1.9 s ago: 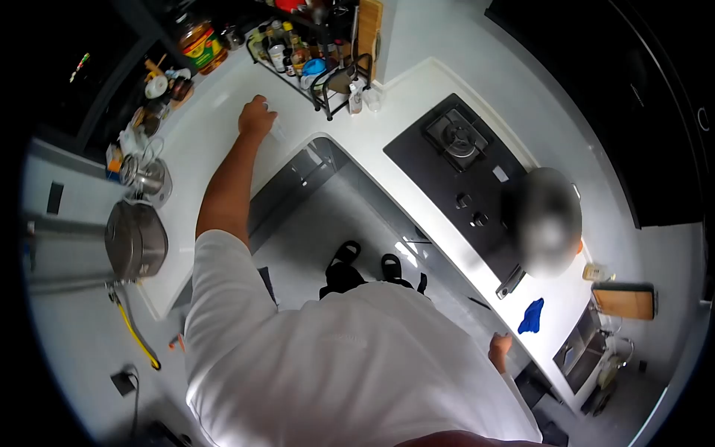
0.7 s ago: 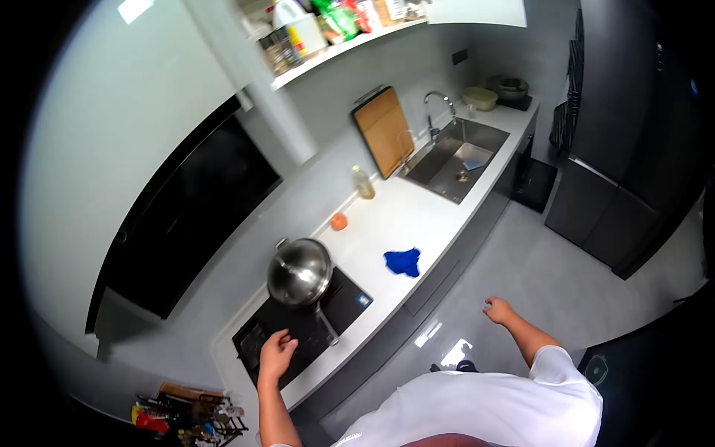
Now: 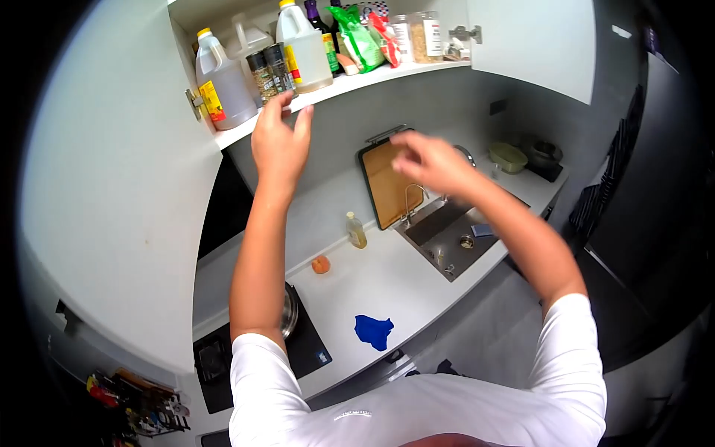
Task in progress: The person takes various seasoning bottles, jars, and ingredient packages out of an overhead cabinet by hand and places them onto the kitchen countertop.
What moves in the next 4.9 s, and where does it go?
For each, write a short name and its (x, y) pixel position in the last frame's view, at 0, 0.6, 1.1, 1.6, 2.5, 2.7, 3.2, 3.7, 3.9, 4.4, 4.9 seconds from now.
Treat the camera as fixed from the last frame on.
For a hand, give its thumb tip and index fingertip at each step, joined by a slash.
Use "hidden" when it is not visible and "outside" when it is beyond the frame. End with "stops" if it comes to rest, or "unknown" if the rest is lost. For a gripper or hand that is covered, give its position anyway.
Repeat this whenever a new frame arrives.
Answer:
clear vinegar jug with yellow cap: (304, 49) (303, 53) (376, 63) (404, 213) (348, 248) (353, 237) stops
black-capped grinder of light spice: (261, 77) (261, 77) (261, 77) (261, 77) (261, 77) (261, 77) (260, 67) (274, 71) (289, 87) (342, 290) (330, 306)
black-capped grinder of dark spice: (279, 70) (279, 70) (279, 70) (279, 70) (279, 70) (279, 70) (280, 72) (296, 67) (314, 81) (358, 275) (343, 293)
left hand: (308, 108)/(290, 95) (302, 89)/(280, 75) (301, 90)/(284, 80) (310, 105)/(299, 103) (312, 129)/(315, 112) (319, 138)/(314, 126) (272, 81)/(259, 80) (287, 78)/(277, 84) (296, 77)/(286, 77) (354, 293)/(342, 290) (340, 308)/(330, 309)
right hand: (397, 167)/(395, 143) (286, 22)/(296, 21) (379, 4)/(372, 16) (397, 194)/(395, 198) (349, 249)/(353, 244) (353, 245)/(354, 237) (283, 78)/(287, 73) (290, 77)/(282, 77) (308, 81)/(298, 81) (364, 287)/(360, 275) (347, 301)/(344, 291)

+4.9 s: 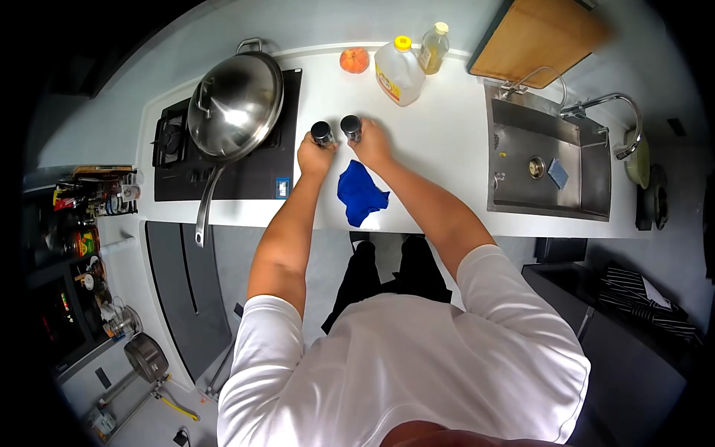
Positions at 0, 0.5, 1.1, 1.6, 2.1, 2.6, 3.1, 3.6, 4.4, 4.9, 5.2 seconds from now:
black-capped grinder of dark spice: (352, 129) (337, 118) stops
amber cooking wine jug with yellow cap: hidden hidden hidden hidden hidden hidden hidden (392, 122) (296, 167) (295, 173) (294, 176)
right hand: (350, 142)/(356, 126) (344, 131)/(346, 113) unknown

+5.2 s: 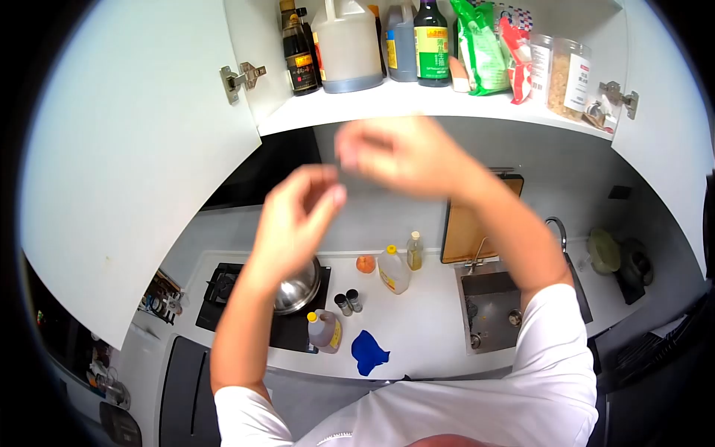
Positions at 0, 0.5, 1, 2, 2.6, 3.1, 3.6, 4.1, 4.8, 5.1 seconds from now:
black-capped grinder of light spice: (343, 304) (343, 304) (343, 304) (343, 304) (343, 304) (342, 302) (346, 297) (336, 267) (335, 254) (333, 255)
black-capped grinder of dark spice: (354, 299) (354, 299) (354, 299) (354, 299) (354, 299) (354, 299) (355, 293) (346, 265) (346, 250) (347, 249)
large translucent jug with white cap: (347, 45) (344, 45) (343, 150) (353, 347) (388, 310) (367, 270) (368, 279) (365, 269) (360, 264) (361, 264)
left hand: (342, 193)/(335, 181) (324, 64)/(312, 64) unknown
right hand: (348, 157)/(346, 148) (322, 15)/(336, 9) unknown

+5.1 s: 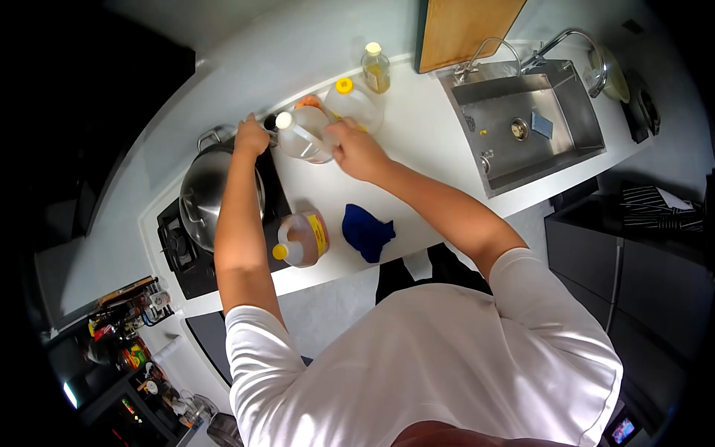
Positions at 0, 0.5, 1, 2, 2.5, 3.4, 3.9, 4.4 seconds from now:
clear vinegar jug with yellow cap: (353, 105) (345, 103) (338, 93) stops
large translucent jug with white cap: (305, 134) (309, 137) (288, 147) stops
left hand: (265, 130)/(249, 114) (319, 134)/(309, 147) (284, 152)/(279, 161) unknown
right hand: (333, 149)/(331, 127) (350, 106)/(357, 94) (338, 95)/(348, 84) unknown

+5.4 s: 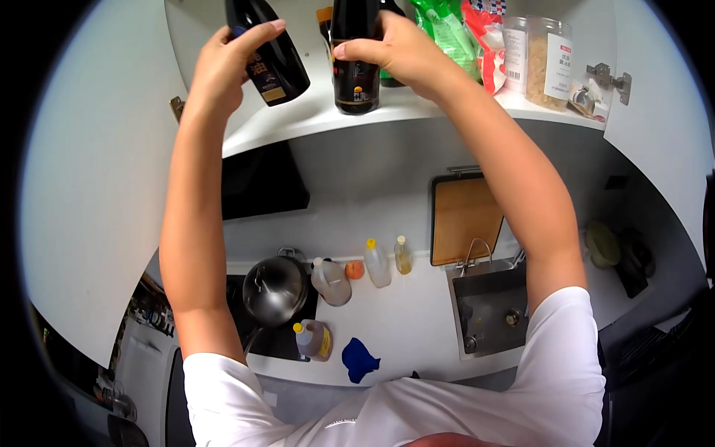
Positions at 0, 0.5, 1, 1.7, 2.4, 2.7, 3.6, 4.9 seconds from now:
dark sauce bottle with gold cap: (355, 54) (394, 242) (375, 299) (343, 293) stops
dark sauce bottle with black cap: (266, 50) (304, 274) (333, 308) (326, 307) (330, 311) stops
clear jar of brown sugar crystals: (550, 64) (550, 64) (550, 64) (550, 64) (550, 64) (550, 64) (551, 56) (369, 288)
left hand: (281, 26)/(269, 33) (325, 283)/(309, 267) (346, 311)/(331, 307) (340, 307)/(321, 309) (350, 308)/(350, 307) (363, 198)/(361, 189) (561, 78)/(529, 52) (379, 297)/(365, 291)
right hand: (338, 54)/(343, 40) (389, 270)/(391, 236) (374, 315)/(380, 297) (344, 309)/(348, 290) (365, 311)/(366, 293) (398, 155)/(402, 138) (541, 87)/(575, 80) (372, 300)/(375, 280)

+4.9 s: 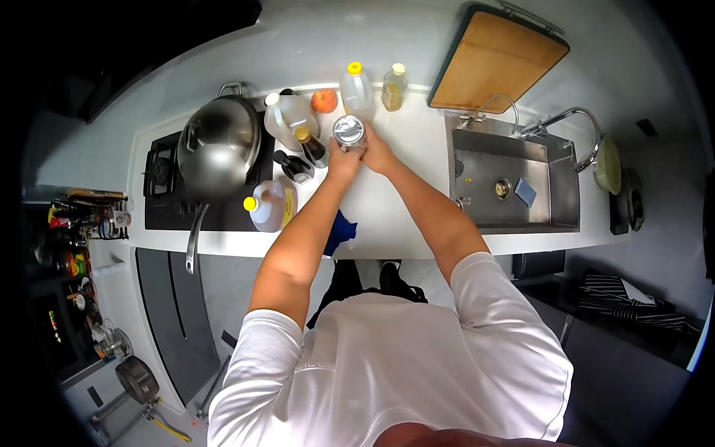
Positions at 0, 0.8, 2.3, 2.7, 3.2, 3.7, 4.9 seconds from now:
long white paper food package: hidden hidden hidden hidden (644, 239) (445, 206) (419, 149)

